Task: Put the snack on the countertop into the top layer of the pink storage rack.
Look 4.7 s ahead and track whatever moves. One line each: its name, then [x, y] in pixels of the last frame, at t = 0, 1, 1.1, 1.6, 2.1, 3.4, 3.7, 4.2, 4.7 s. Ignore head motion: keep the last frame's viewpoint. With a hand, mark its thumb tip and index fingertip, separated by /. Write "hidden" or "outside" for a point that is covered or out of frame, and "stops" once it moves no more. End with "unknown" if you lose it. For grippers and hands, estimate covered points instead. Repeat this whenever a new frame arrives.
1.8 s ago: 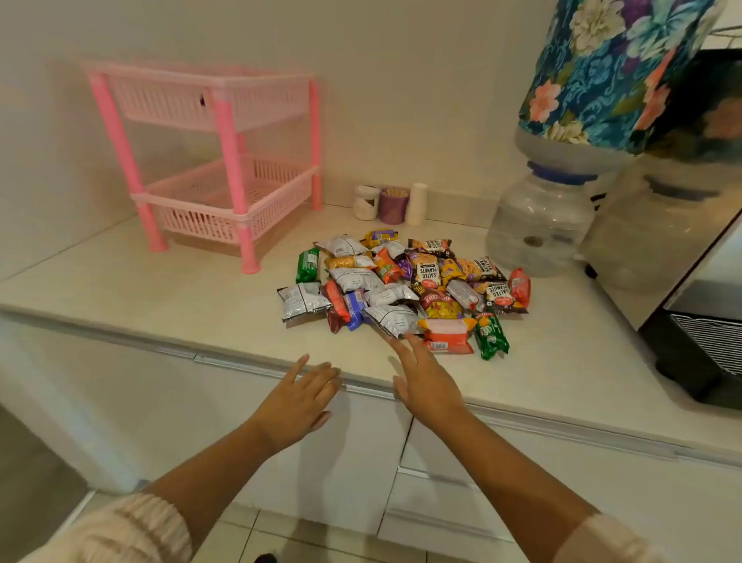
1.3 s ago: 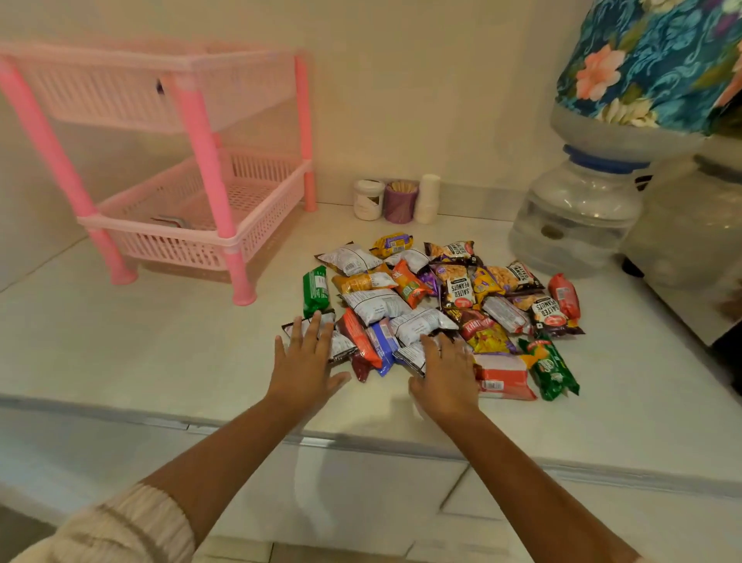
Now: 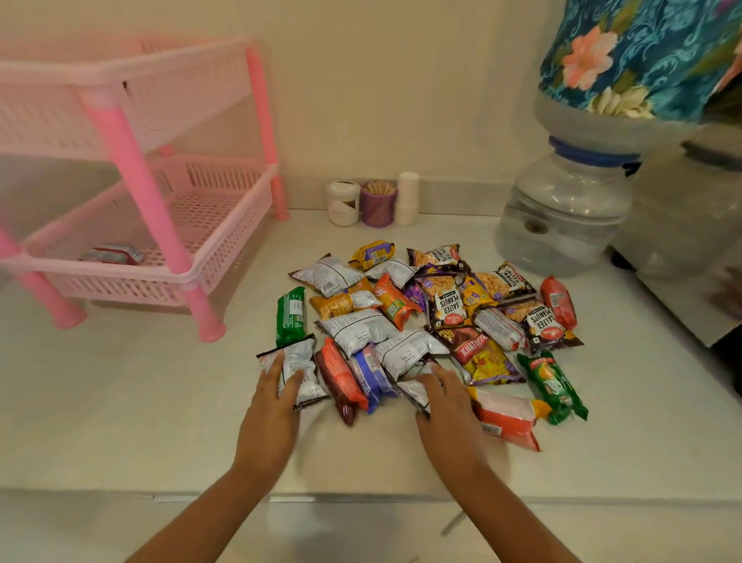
silver and black snack pouch: [294, 369] outside outside [22, 53] [15, 99] hidden hidden hidden hidden
silver and black snack pouch: [420, 390] [252, 15] outside [50, 33] [26, 61] stops
silver and black snack pouch: [408, 351] [408, 351] [408, 351] [408, 351] [408, 351] [408, 351] [408, 351] [429, 345] [430, 345]
yellow and maroon snack pouch: [478, 355] [478, 355] [478, 355] [478, 355] [478, 355] [478, 355] [478, 355] [471, 349] [468, 344]
left hand: [292, 409]/[299, 370] outside outside outside/[19, 37] outside/[30, 64] [410, 314]/[402, 283] [432, 353]/[424, 331] [436, 367]/[436, 323] [443, 360]/[423, 314]
right hand: [420, 404]/[416, 366] [251, 33]/[267, 0] outside [71, 49]/[88, 37] outside/[78, 73] [483, 282]/[478, 291] [467, 358]/[479, 329] [460, 364]/[471, 334] [468, 362]/[471, 327]

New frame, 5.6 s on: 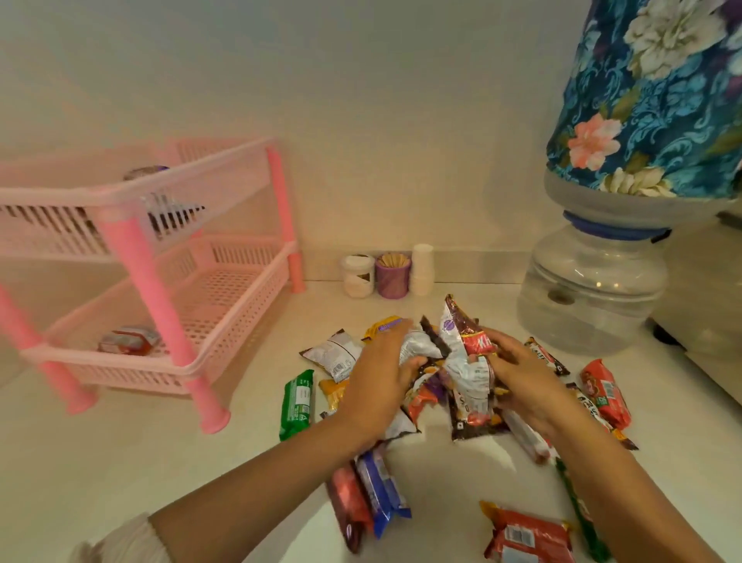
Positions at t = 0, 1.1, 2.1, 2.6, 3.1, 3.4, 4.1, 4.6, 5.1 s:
silver and black snack pouch: [415, 346] [19, 125] [125, 215] [56, 189] stops
yellow and maroon snack pouch: [466, 354] [115, 99] [157, 192] [163, 188] stops
red and brown biscuit packs: [349, 501] [349, 501] [349, 501] [349, 501] [349, 501] [349, 501] [346, 486] [341, 486] [290, 404]
red snack pack with barcode: [529, 537] [529, 537] [529, 537] [529, 537] [529, 537] [529, 537] [513, 530] [488, 496] [408, 404]
left hand: [422, 350]/[413, 312] [9, 109]/outside [116, 199]/[122, 185] [131, 107]/[134, 93] [344, 169]/[336, 115] [393, 385]/[415, 325] [371, 537]/[333, 439] [365, 535]/[333, 445] [299, 464]/[292, 356]
right hand: [470, 352]/[470, 327] [147, 108]/[123, 70] [124, 176]/[168, 190] [126, 101]/[146, 119] [335, 127]/[331, 143] [483, 301]/[465, 306] [509, 560]/[504, 488] [477, 514]/[489, 456] [385, 428]/[405, 363]

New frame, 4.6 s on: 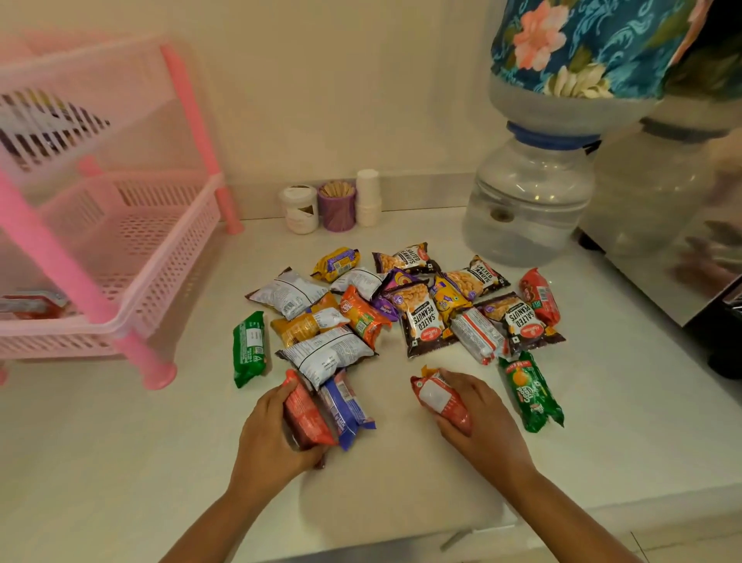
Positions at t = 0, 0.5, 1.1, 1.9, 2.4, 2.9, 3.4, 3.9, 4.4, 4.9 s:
red and brown biscuit packs: [305, 416] [234, 345] outside outside outside outside stops
red snack pack with barcode: [443, 399] [361, 327] [116, 66] outside [91, 83] [86, 78] stops
left hand: [333, 452]/[292, 380] [255, 403]/[230, 295] outside outside [13, 121]/outside [15, 27]/outside [224, 54]/outside [339, 290]/[323, 253] [442, 353]/[423, 287] [451, 346]/[420, 291]
right hand: [434, 416]/[442, 366] [341, 353]/[356, 288] [112, 69]/[124, 22] [1, 26]/outside [81, 91]/[83, 59] outside outside [429, 240]/[421, 233] [520, 365]/[518, 353] [512, 384]/[522, 353]

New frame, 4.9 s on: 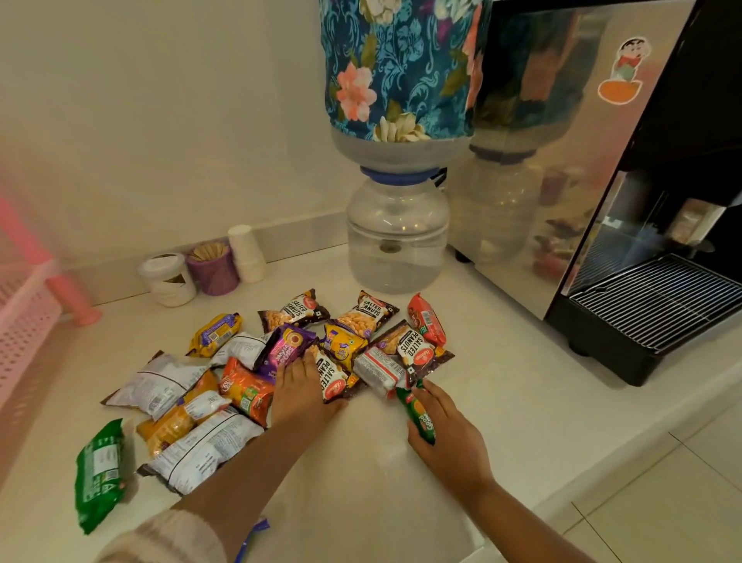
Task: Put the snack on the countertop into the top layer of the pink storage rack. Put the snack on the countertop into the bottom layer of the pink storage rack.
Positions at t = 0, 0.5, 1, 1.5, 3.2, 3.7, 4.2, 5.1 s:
salted peanuts pouch: [328, 375] [333, 384] [329, 385] [111, 200] outside outside stops
green biscuit pack with orange logo: [416, 413] [414, 413] [394, 386] [228, 303] outside outside stops
blue biscuit pack: [252, 536] [252, 536] [252, 536] [252, 536] hidden hidden hidden [218, 514]
left hand: [349, 394]/[307, 344] [347, 403]/[308, 359] [341, 400]/[301, 357] [148, 234]/[71, 173] outside unknown
right hand: [408, 422]/[413, 385] [404, 431]/[411, 385] [385, 416]/[398, 367] [231, 332]/[242, 286] outside outside outside outside/[185, 525]

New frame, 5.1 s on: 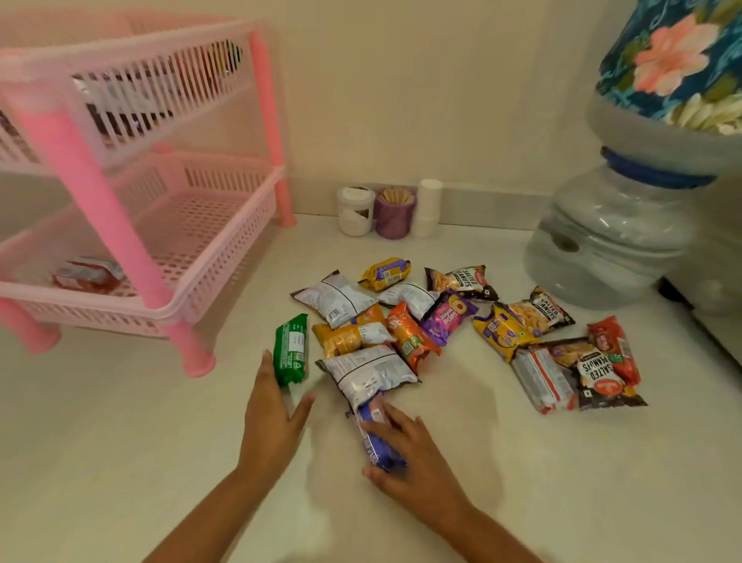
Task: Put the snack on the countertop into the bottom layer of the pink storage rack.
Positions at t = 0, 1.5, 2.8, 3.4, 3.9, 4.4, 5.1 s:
silver and black snack pouch: [368, 373] [372, 382] [30, 353] [138, 265] [153, 278] [169, 280] [144, 282]
blue biscuit pack: [378, 434] [430, 433] [293, 373] [304, 320] [194, 214] [206, 269] [197, 260]
left hand: [315, 388]/[268, 347] [366, 424]/[344, 373] outside [117, 268]/[106, 246] [144, 270]/[145, 248] [146, 285]/[164, 271] [129, 349]/[104, 305]
right hand: [357, 474]/[353, 428] [416, 462]/[414, 423] [288, 390]/[281, 365] [300, 329]/[293, 303] [165, 223]/[152, 205] [188, 249]/[194, 246] [205, 308]/[213, 270]

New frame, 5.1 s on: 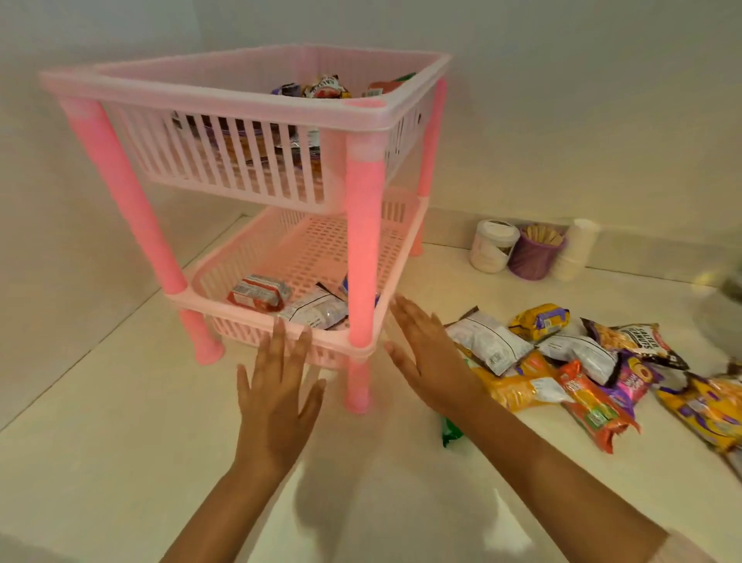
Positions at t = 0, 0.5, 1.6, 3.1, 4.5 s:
silver and brown snack pouch: [487, 339] [487, 339] [487, 339] [492, 423] [283, 254]
orange biscuit pack: [594, 405] [594, 405] [581, 395] [580, 401] [391, 246]
left hand: [318, 382]/[301, 335] [475, 474]/[475, 418] [524, 348]/[501, 291] [510, 445]/[477, 390] [289, 263]/[267, 224]
right hand: [392, 347]/[394, 307] [567, 474]/[555, 443] [589, 439]/[591, 402] [588, 441]/[590, 401] [381, 249]/[387, 234]

